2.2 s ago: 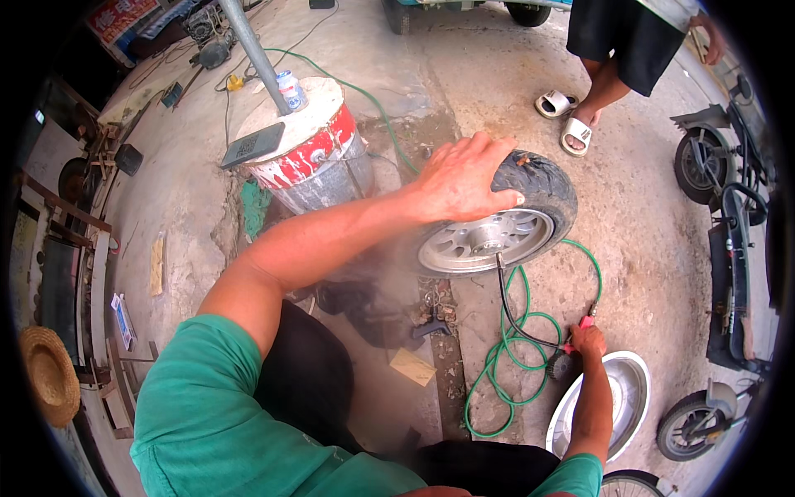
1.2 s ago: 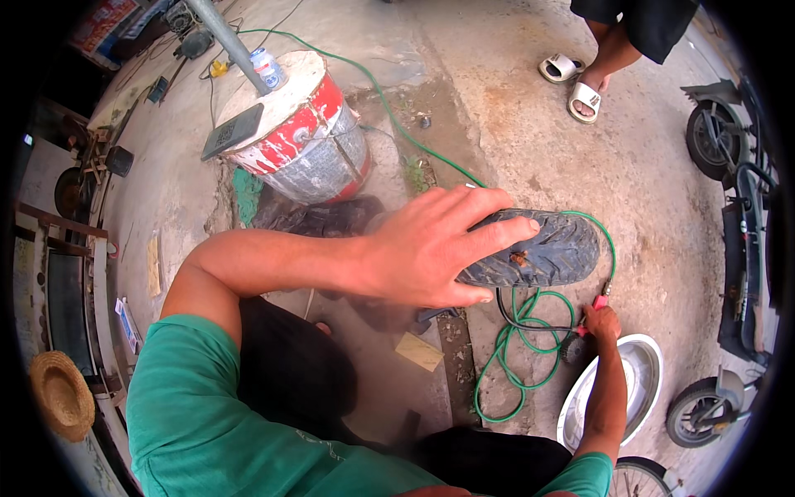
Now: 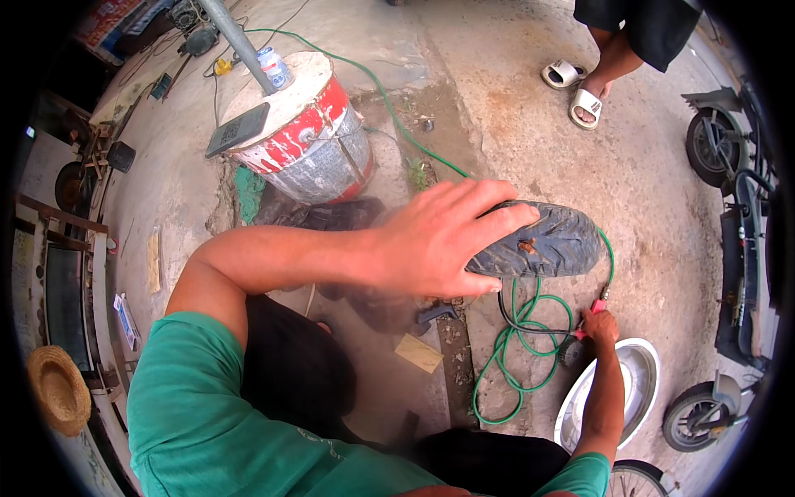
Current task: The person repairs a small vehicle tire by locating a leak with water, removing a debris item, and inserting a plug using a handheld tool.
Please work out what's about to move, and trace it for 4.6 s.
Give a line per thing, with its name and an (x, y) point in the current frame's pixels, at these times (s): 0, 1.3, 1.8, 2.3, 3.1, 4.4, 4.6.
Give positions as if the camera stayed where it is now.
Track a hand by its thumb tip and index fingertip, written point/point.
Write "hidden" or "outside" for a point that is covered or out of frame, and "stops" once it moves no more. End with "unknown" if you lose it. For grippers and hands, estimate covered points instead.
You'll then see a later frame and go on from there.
small black tire on silver rim: (515, 241) (511, 215) stops
left hand: (485, 279)/(532, 211) (490, 237)/(523, 164) (492, 233)/(522, 161) (496, 232)/(523, 160) (494, 230)/(523, 157) stops

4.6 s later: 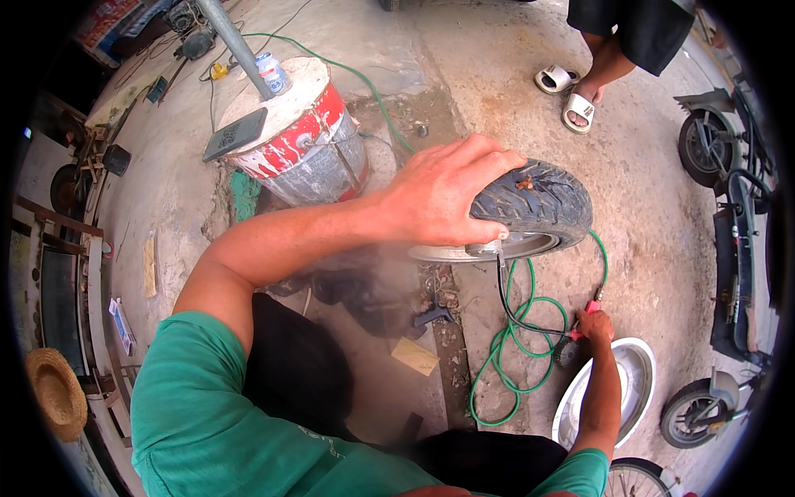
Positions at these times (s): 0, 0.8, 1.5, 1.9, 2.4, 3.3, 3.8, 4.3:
right hand: (580, 312)/(590, 320) (580, 312)/(591, 321) (580, 312)/(590, 321) (580, 312)/(591, 321) (580, 312)/(592, 321) (580, 306)/(598, 313) (502, 251)/(490, 267) (463, 354)/(476, 352)

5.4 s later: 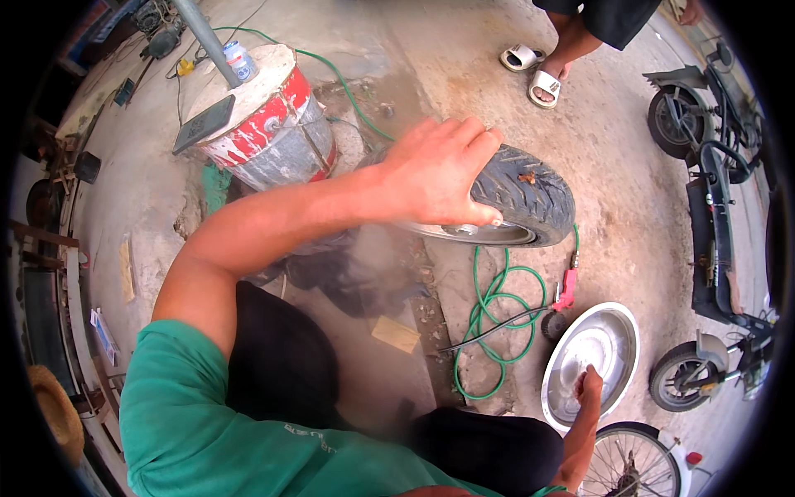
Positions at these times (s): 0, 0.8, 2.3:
small black tire on silver rim: (482, 196) (476, 195) (506, 198)
left hand: (491, 217)/(496, 140) (495, 226)/(508, 153) (410, 207)/(438, 129)
right hand: (592, 364)/(584, 377) (548, 135)/(537, 180) (556, 263)/(600, 214)

